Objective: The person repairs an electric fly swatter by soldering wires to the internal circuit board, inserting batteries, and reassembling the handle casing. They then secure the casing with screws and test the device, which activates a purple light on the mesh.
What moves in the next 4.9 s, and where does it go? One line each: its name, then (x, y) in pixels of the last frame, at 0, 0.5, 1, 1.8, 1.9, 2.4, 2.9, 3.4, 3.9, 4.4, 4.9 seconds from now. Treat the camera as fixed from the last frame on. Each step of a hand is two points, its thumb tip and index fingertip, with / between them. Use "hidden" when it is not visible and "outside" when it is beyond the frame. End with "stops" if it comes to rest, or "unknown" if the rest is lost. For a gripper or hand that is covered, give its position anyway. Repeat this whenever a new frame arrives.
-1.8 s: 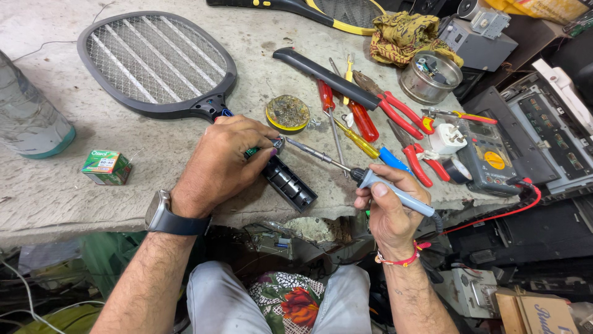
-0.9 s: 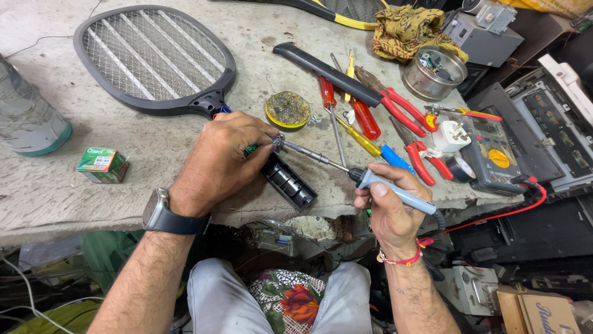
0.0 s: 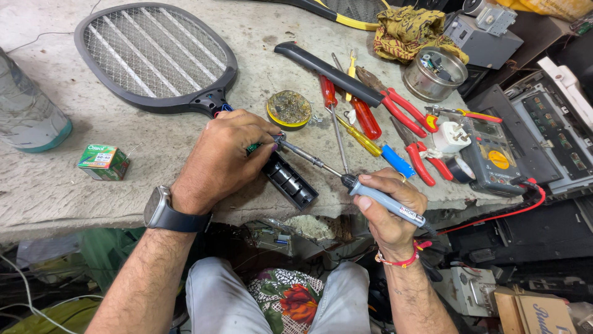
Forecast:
blue-gray soldering iron: (356, 186) (353, 189) (346, 194) (352, 194) (350, 193) (347, 194) (383, 196) (534, 288) (500, 263) (462, 219) (462, 219)
gray electric fly swatter: (188, 84) (186, 86) (186, 87) (186, 87) (185, 88) (184, 88) (187, 87) (213, 73) (274, 177) (188, 91) (185, 89)
left hand: (272, 150)/(272, 146) (272, 151)/(272, 146) (271, 151)/(272, 145) (273, 151)/(272, 146) (273, 151)/(273, 147) (274, 150)/(274, 145) (273, 151)/(274, 146) (252, 150)/(253, 141) (266, 138)/(269, 128) (275, 152)/(275, 146) (279, 145)/(284, 134)
right hand: (360, 199)/(363, 179) (360, 201)/(362, 179) (355, 204)/(356, 181) (361, 203)/(366, 183) (359, 202)/(363, 182) (359, 202)/(362, 182) (392, 207)/(395, 187) (580, 312)/(552, 296) (518, 274)/(508, 265) (412, 237)/(416, 234) (377, 160)/(388, 153)

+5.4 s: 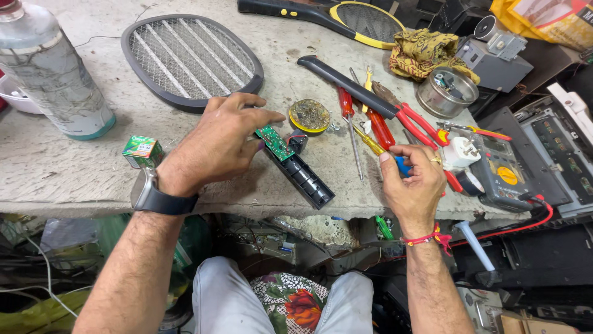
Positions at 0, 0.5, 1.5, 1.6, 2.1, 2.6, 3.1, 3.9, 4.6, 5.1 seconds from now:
gray electric fly swatter: (220, 89) (230, 89) (236, 90) (235, 90) (234, 90) (238, 89) (242, 87) (225, 75) (227, 67) (231, 72)
yellow tester screwdriver: (372, 144) (371, 147) (373, 147) (378, 149) (374, 147) (372, 147) (373, 145) (310, 46) (264, 41) (267, 45)
left hand: (257, 147)/(279, 116) (254, 145)/(290, 113) (270, 165)/(293, 118) (268, 163)/(292, 111) (255, 149)/(286, 118) (251, 147)/(288, 117) (253, 146)/(289, 116) (248, 124)/(279, 120) (251, 127)/(284, 117) (252, 131)/(284, 121)
right hand: (384, 156)/(392, 150) (386, 158)/(395, 153) (388, 159)/(399, 154) (384, 160)/(399, 153) (372, 160)/(387, 150) (372, 158)/(386, 152) (379, 161)/(386, 148) (326, 38)/(333, 21) (271, 39)/(276, 24) (273, 45)/(277, 30)

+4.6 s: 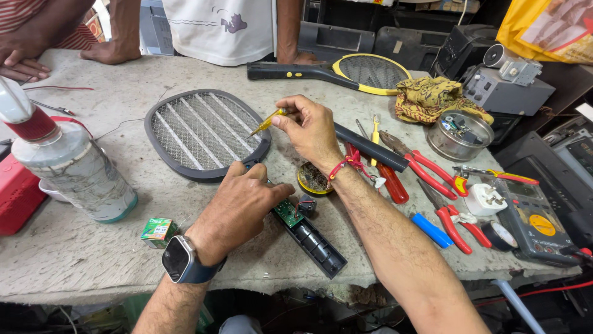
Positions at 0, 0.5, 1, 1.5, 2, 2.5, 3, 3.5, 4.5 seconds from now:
gray electric fly swatter: (234, 154) (238, 158) (234, 161) (231, 166) (229, 167) (224, 173) (226, 175) (225, 175) (234, 179)
small dark battery: (308, 205) (308, 205) (308, 205) (308, 205) (308, 205) (313, 215) (324, 245) (315, 244) (315, 244)
yellow tester screwdriver: (269, 122) (272, 126) (270, 132) (368, 141) (379, 205) (382, 210) (385, 215) stops
left hand: (259, 205)/(291, 193) (260, 210)/(291, 196) (258, 212)/(288, 198) (260, 218)/(287, 180) (257, 214)/(274, 182) (268, 231)/(279, 189) (279, 233)/(287, 207) (279, 234)/(287, 218) (287, 242)/(289, 219)
right hand: (274, 119)/(278, 106) (277, 124)/(279, 111) (279, 134)/(275, 119) (386, 151)/(395, 141) (365, 211)/(367, 184) (321, 224)/(309, 194) (318, 257)/(325, 237) (312, 260)/(325, 243) (338, 258)/(322, 245)

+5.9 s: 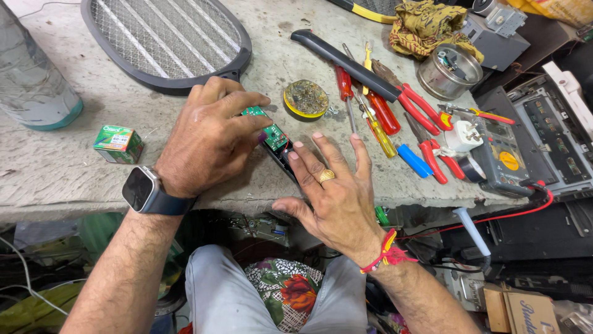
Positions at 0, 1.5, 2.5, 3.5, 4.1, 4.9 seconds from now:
gray electric fly swatter: (202, 65) (203, 60) (174, 57) (174, 56) (185, 52) (202, 64)
green circuit board: (267, 129) (254, 110) (244, 121) hidden hidden hidden
dark gray handle cover: (347, 64) (347, 64) (321, 54) (261, 121) (272, 130) (276, 147)
left hand: (254, 143)/(266, 126) (273, 162)/(282, 140) (205, 138)/(188, 116) (189, 77)/(180, 47) (229, 97)/(241, 77) (227, 118)/(242, 80)
right hand: (278, 204)/(290, 154) (296, 149)/(287, 134) (339, 100)/(351, 73) (280, 158)/(288, 132) (278, 176)/(289, 140) (290, 192)/(303, 153)

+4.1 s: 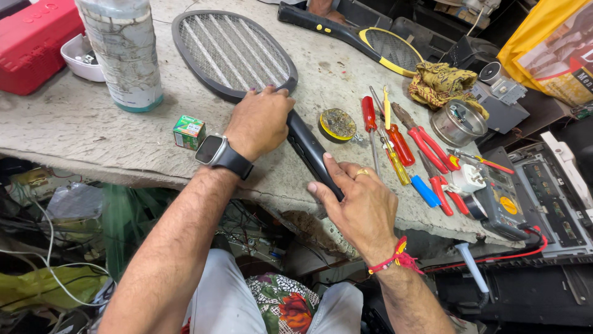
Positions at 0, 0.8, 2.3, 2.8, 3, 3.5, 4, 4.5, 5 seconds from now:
gray electric fly swatter: (258, 80) (270, 90) (275, 89) (278, 85) (278, 85) (268, 76) (276, 80) (289, 87) (292, 103)
dark gray handle cover: (310, 150) (312, 165) (317, 168) (312, 163) (312, 163) (312, 164) (313, 169) (317, 171) (314, 194)
left hand: (279, 119)/(289, 105) (274, 135)/(290, 107) (321, 169)/(290, 113) (300, 56)/(291, 33) (280, 38)/(281, 24) (277, 85)/(277, 55) (278, 95)/(283, 82) (286, 101)/(293, 89) (295, 179)/(292, 115)
right hand: (313, 188)/(326, 160) (321, 203)/(338, 171) (356, 138)/(361, 138) (366, 119)/(365, 115) (323, 96)/(318, 89) (287, 101)/(291, 83) (352, 102)/(350, 95) (309, 109)/(303, 101) (301, 125)/(299, 122)

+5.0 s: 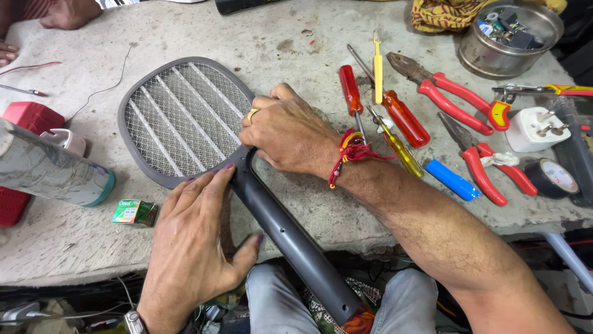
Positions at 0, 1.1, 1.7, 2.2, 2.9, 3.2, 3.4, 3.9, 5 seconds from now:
gray electric fly swatter: (218, 148) (201, 171) (210, 153) (213, 155) (247, 164) (243, 150) (231, 155) (215, 150) (228, 145)
dark gray handle cover: (292, 239) (210, 310) (203, 301) (191, 309) (269, 287) (295, 272) (287, 267) (287, 262) (296, 256)
left hand: (255, 238)/(221, 165) (260, 280)/(193, 220) (260, 249)/(197, 200) (228, 201)/(205, 193) (282, 265)/(263, 200) (278, 275)/(265, 175) (227, 210)/(193, 140) (197, 188)/(184, 150) (242, 207)/(246, 164)
right hand: (260, 150)/(255, 148) (235, 211)/(205, 183) (219, 185)/(201, 170) (209, 178)/(203, 161) (357, 99)/(352, 92) (362, 104)/(346, 103) (360, 102)/(351, 102) (235, 176)/(234, 171) (363, 102)/(381, 106)

